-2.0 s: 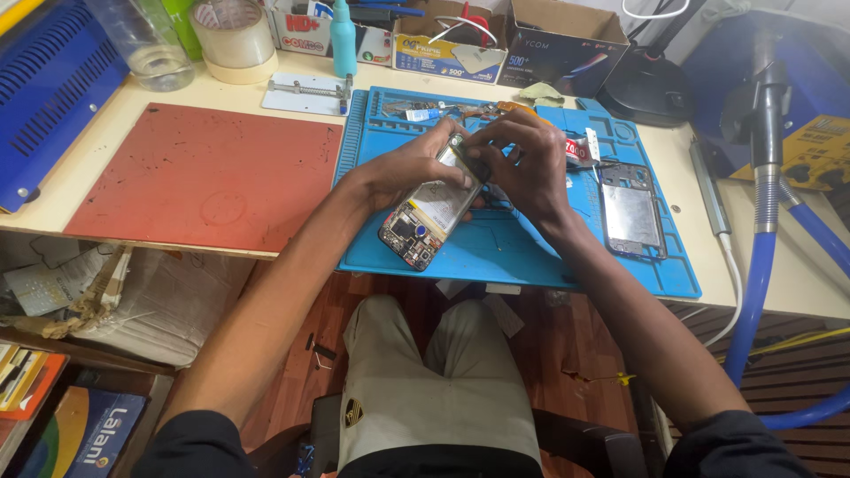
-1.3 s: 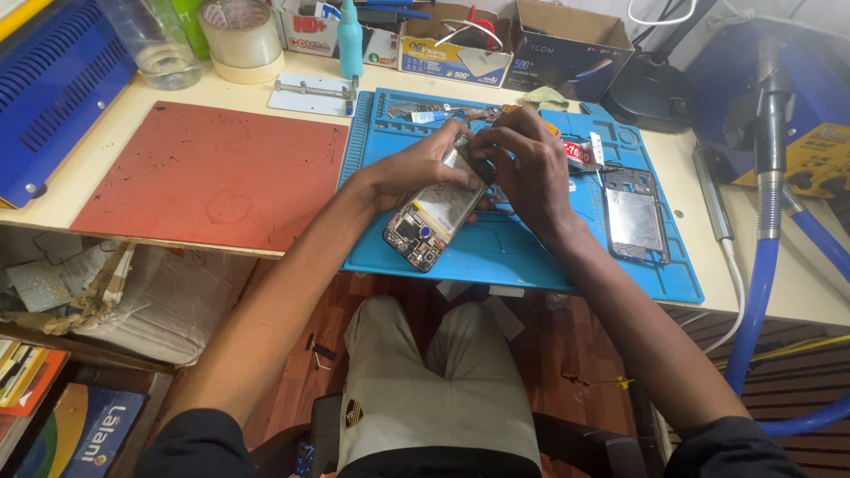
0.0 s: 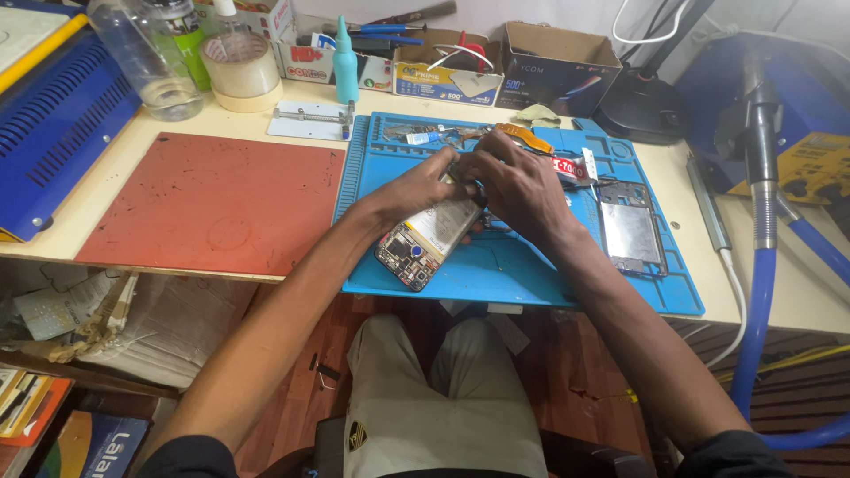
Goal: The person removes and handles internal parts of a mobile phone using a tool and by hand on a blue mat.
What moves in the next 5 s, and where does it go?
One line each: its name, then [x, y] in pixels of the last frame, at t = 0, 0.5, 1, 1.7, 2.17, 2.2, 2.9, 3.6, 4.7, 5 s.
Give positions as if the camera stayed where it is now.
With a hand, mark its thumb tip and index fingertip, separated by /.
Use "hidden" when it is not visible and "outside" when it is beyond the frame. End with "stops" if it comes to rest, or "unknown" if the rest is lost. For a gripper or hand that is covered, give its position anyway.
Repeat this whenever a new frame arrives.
opened phone with exposed battery: [430, 230] [429, 231] [431, 230] [430, 231] [429, 232] [428, 232] [430, 231] [439, 227] [610, 255] [610, 253]
left hand: [475, 188]/[472, 168] [476, 189]/[475, 168] [477, 189]/[470, 168] [474, 190]/[463, 170] [474, 193]/[464, 169] [474, 192]/[465, 169] [474, 190]/[470, 168] [483, 189]/[484, 178] [677, 238]/[683, 225] [676, 235]/[677, 223]
right hand: [474, 178]/[466, 170] [480, 164]/[486, 153] [477, 169]/[480, 162] [473, 172]/[471, 166] [466, 174]/[472, 174] [466, 174]/[472, 174] [478, 175]/[473, 171] [537, 138]/[532, 133] [703, 236]/[700, 231] [709, 232]/[705, 230]

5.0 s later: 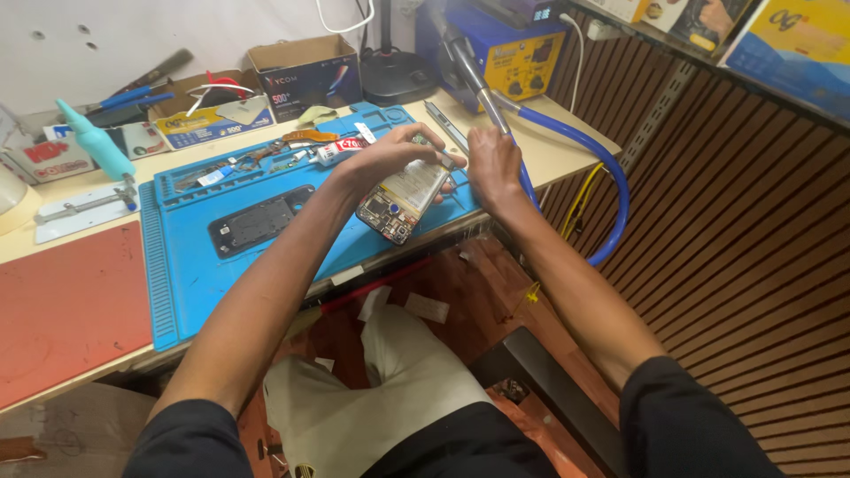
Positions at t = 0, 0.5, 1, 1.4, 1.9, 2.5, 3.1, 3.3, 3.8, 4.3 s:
opened phone with exposed battery: [406, 191] [402, 190] [386, 200] [335, 213] [284, 225] [249, 239] [240, 232] [240, 221] [241, 232] [242, 231]
grey pen-shaped soldering iron: [453, 131] [453, 132] [439, 133] [431, 133] [425, 65] [291, 122] [288, 91] [302, 75] [272, 94] [274, 95]
left hand: [436, 155]/[437, 147] [428, 156]/[430, 149] [414, 162]/[416, 151] [359, 172]/[362, 161] [305, 172]/[317, 169] [273, 190]/[305, 176] [257, 184]/[271, 169] [255, 174]/[265, 164] [260, 175]/[268, 172] [263, 174]/[268, 170]
right hand: [483, 145]/[481, 146] [481, 133]/[478, 152] [470, 153]/[470, 151] [458, 141]/[456, 145] [436, 32]/[435, 9] [283, 80]/[271, 77] [286, 119]/[282, 91] [286, 101]/[295, 68] [256, 123]/[263, 88] [261, 125]/[266, 90]

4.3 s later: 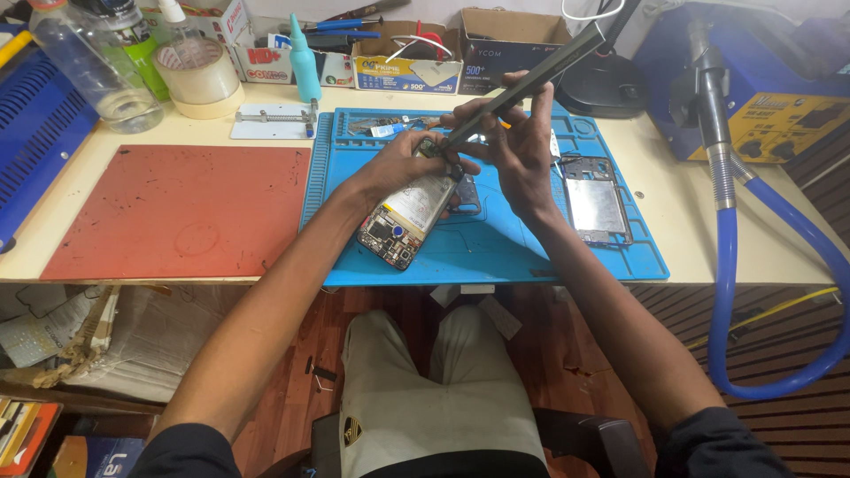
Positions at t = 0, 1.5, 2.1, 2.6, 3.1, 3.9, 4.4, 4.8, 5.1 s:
opened phone with exposed battery: [409, 208] [409, 211] [410, 212] [409, 213] [408, 212] [392, 179] [403, 180] [397, 177] [401, 185]
grey pen-shaped soldering iron: [522, 88] [520, 98] [524, 95] [522, 93] [525, 92] [519, 125] [506, 181] [491, 181] [491, 181]
left hand: [457, 161]/[458, 156] [451, 170]/[467, 162] [452, 171]/[468, 166] [454, 168]/[469, 166] [453, 169]/[469, 166] [417, 139]/[424, 118] [421, 143]/[431, 128] [415, 140]/[419, 125] [403, 107]/[427, 126]
right hand: [485, 113]/[508, 76] [471, 126]/[489, 97] [474, 126]/[494, 93] [472, 126]/[494, 93] [473, 126]/[494, 92] [528, 157]/[532, 128] [513, 189]/[511, 162] [505, 200]/[490, 192] [489, 228]/[481, 217]

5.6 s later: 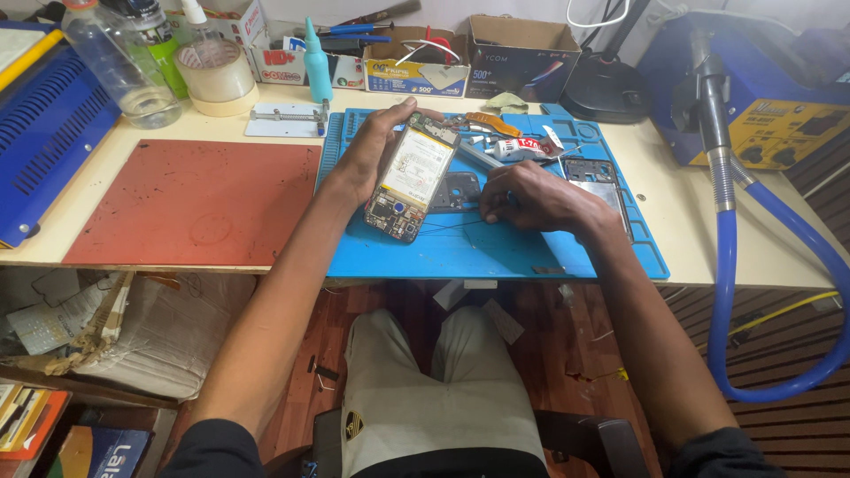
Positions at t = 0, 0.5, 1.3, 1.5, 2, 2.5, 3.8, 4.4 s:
opened phone with exposed battery: [412, 178] [430, 180] [427, 180] [408, 180] [407, 187] [419, 204] stops
grey pen-shaped soldering iron: [489, 161] [489, 161] [489, 161] [489, 161] [503, 138] [533, 89] [519, 103] [513, 103]
left hand: [414, 99]/[443, 118] [443, 162]/[463, 132] [440, 157]/[459, 123] [424, 147]/[430, 123] [430, 151]/[434, 129] [447, 166]/[458, 147] [454, 175]/[455, 152] [452, 180]/[455, 152]
right hand: [496, 220]/[485, 216] [493, 224]/[486, 219] [520, 207]/[486, 204] [542, 150]/[531, 138] [523, 149]/[507, 158] [532, 100]/[528, 89] [491, 129]/[507, 112] [488, 131]/[503, 114]

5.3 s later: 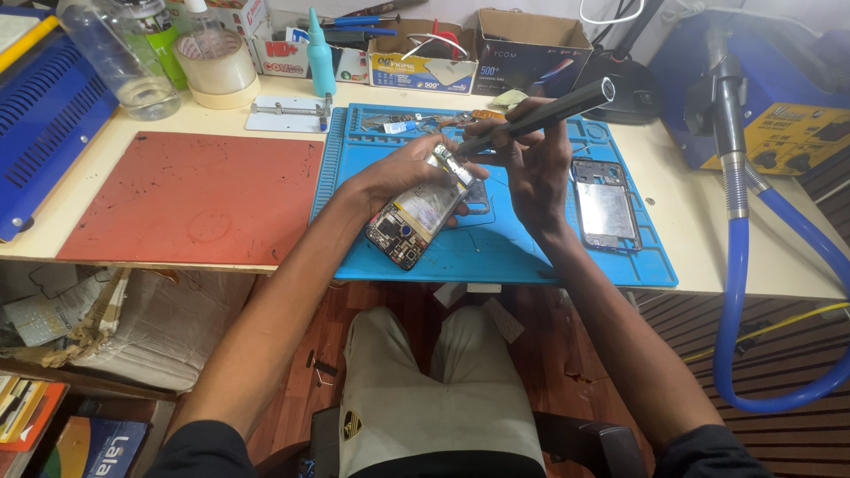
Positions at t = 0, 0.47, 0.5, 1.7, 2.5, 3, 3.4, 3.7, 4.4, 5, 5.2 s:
opened phone with exposed battery: [420, 208] [420, 209] [420, 209] [420, 209] [433, 220] [424, 211] [419, 205] [421, 214] stops
grey pen-shaped soldering iron: [538, 118] [538, 119] [538, 118] [555, 106] [547, 114] [550, 128] [525, 188] [520, 203] stops
left hand: [453, 183]/[462, 152] [452, 183]/[462, 154] [453, 183]/[461, 154] [463, 175]/[472, 158] [486, 197]/[500, 166] [475, 182]/[491, 158] [449, 116]/[478, 160] [438, 115]/[486, 163] [434, 120]/[464, 170] [439, 123]/[476, 185] [438, 122]/[476, 184]
right hand: [498, 131]/[513, 114] [499, 131]/[514, 114] [499, 132]/[514, 114] [533, 117]/[542, 104] [523, 125]/[532, 111] [529, 132]/[538, 118] [514, 201]/[518, 170] [493, 168]/[481, 146] [466, 198]/[458, 182] [477, 206]/[481, 179] [502, 174]/[508, 156]

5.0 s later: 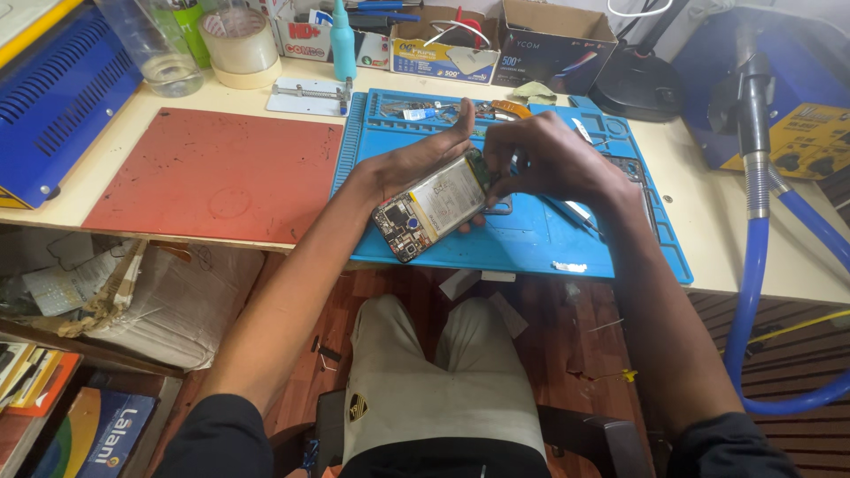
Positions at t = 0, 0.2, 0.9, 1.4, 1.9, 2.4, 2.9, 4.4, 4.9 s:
opened phone with exposed battery: [434, 204] [437, 204] [442, 206] [436, 196] [423, 152] [426, 154] [430, 177] [455, 188] [457, 189]
left hand: [466, 107]/[497, 173] [466, 106]/[497, 172] [465, 104]/[498, 165] [458, 100]/[496, 152] [410, 63]/[454, 97] [431, 68]/[456, 96] [461, 103]/[474, 127] [462, 110]/[484, 118] [465, 119]/[478, 128]
right hand: [497, 195]/[502, 167] [524, 163]/[531, 145] [533, 200]/[532, 189] [533, 192]/[533, 185] [504, 234]/[503, 221] [516, 237]/[511, 224] [554, 149]/[550, 137] [488, 144]/[486, 135] [490, 141]/[488, 132]

